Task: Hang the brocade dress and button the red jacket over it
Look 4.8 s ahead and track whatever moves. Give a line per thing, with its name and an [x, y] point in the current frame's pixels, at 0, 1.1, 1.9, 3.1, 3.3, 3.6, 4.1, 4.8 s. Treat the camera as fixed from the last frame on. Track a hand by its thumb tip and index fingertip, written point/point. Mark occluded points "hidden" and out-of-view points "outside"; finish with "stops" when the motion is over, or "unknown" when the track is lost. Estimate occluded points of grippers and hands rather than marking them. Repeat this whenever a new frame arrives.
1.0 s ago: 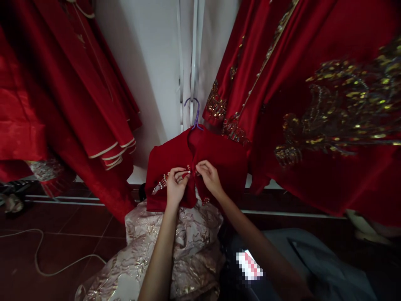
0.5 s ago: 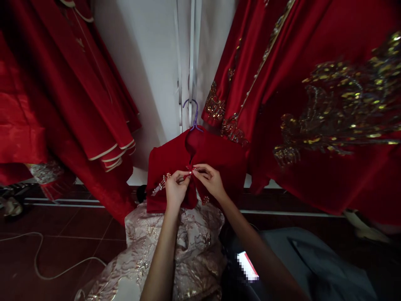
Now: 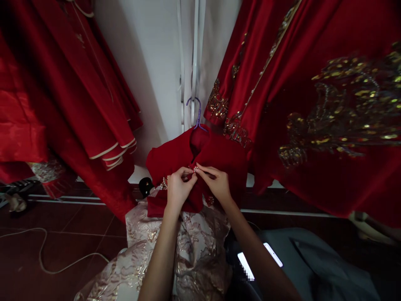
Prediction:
left hand: [196, 175]/[195, 173] [196, 178]/[199, 176] [195, 176]/[201, 177] [178, 176]/[181, 179] [177, 177]/[171, 172] [179, 179]/[172, 171] [172, 181]/[167, 175] [172, 180]/[169, 175]
right hand: [198, 172]/[197, 165] [200, 188]/[195, 167] [210, 187]/[211, 188] [184, 191]/[186, 183] [182, 191]/[185, 182] [181, 190]/[183, 182] [177, 178]/[179, 172] [177, 176]/[178, 172]

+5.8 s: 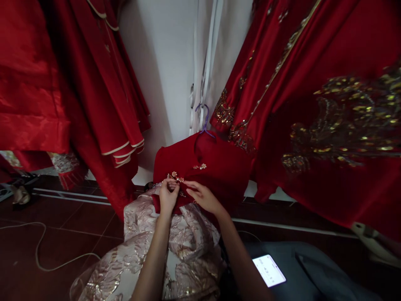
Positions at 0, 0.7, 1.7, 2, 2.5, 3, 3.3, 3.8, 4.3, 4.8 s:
left hand: [179, 185]/[176, 182] [179, 196]/[181, 194] [181, 196]/[180, 192] [182, 196]/[181, 192] [181, 197]/[181, 192] [183, 197]/[183, 194] [187, 198]/[187, 195] [187, 197]/[186, 196] [187, 199]/[186, 197] [182, 186]/[182, 186]
right hand: [188, 189]/[183, 182] [195, 204]/[197, 201] [185, 192]/[188, 193] [186, 192]/[188, 193] [186, 194]/[189, 191] [202, 192]/[201, 191] [196, 194]/[194, 194] [198, 196]/[194, 195] [195, 200]/[193, 197] [195, 204]/[195, 198]

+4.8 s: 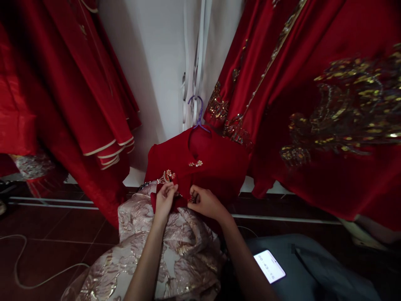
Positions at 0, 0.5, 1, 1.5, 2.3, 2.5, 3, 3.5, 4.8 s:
red jacket with floral clasps: [196, 171] [195, 170] [197, 170] [199, 170] [200, 172] [201, 173] [202, 173] [202, 173] [192, 162]
left hand: [177, 186]/[177, 186] [172, 179]/[172, 177] [173, 181]/[172, 177] [193, 171]/[193, 168] [198, 166]/[197, 165] [200, 167]/[200, 166] [200, 165]/[198, 164] [194, 156]/[195, 155] [184, 170]/[161, 144]
right hand: [192, 205]/[191, 199] [193, 206]/[193, 201] [193, 208]/[194, 202] [196, 214]/[195, 207] [196, 214]/[195, 205] [194, 213]/[194, 206] [211, 154]/[210, 152] [199, 142]/[202, 135] unknown

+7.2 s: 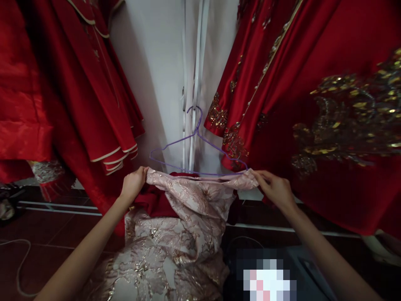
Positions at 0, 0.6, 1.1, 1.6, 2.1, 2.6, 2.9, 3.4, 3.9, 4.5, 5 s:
left hand: [148, 172]/[145, 173] [196, 175]/[196, 180] [194, 176]/[195, 180] [185, 166]/[188, 170] [154, 167]/[154, 172] [150, 165]/[150, 165] [148, 168]/[148, 168] [153, 163]/[152, 166] [148, 167]/[149, 168] [161, 160]/[163, 160] [156, 188]/[156, 184]
right hand: [256, 176]/[250, 173] [258, 167]/[256, 166] [263, 161]/[263, 162] [238, 149]/[237, 152] [236, 147]/[238, 150] [237, 147]/[238, 151] [237, 147]/[237, 150] [237, 147]/[238, 150] [237, 146]/[237, 150] [235, 148]/[236, 153] [232, 150]/[234, 156]

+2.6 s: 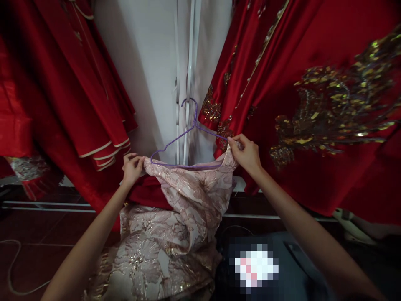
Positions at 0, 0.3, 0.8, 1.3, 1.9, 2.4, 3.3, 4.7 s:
red jacket with floral clasps: [147, 191] [147, 191] [147, 191] [147, 191] [147, 191] [146, 193] [147, 187] [155, 173]
left hand: [143, 160]/[143, 160] [141, 163]/[142, 163] [146, 158]/[145, 161] [142, 162]/[142, 163] [154, 154]/[156, 155] [150, 183]/[150, 179] [160, 135]/[155, 138] [166, 136]/[168, 143]
right hand: [230, 140]/[231, 144] [230, 140]/[230, 144] [230, 140]/[230, 144] [230, 140]/[230, 143] [227, 141]/[228, 146] [225, 143]/[227, 149] [228, 150]/[233, 155] [190, 154]/[187, 155]

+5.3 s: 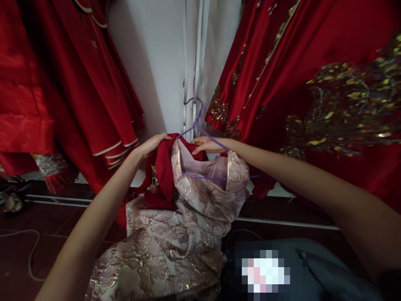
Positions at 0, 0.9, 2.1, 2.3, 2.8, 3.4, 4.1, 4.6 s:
red jacket with floral clasps: [163, 169] [188, 157] [196, 167] [196, 164] [195, 165] stops
left hand: [171, 138]/[175, 143] [173, 143]/[173, 149] [186, 170]/[186, 166] [194, 177]/[198, 170] [192, 178]/[190, 175] [192, 182]/[193, 178] [196, 178]/[197, 179] [201, 192]/[202, 175]
right hand: [194, 153]/[192, 148] [260, 150]/[252, 145] [203, 174]/[205, 171] [202, 173]/[204, 172] [199, 178]/[200, 171] [198, 178]/[197, 173] [199, 177]/[197, 168] [206, 189]/[206, 183]

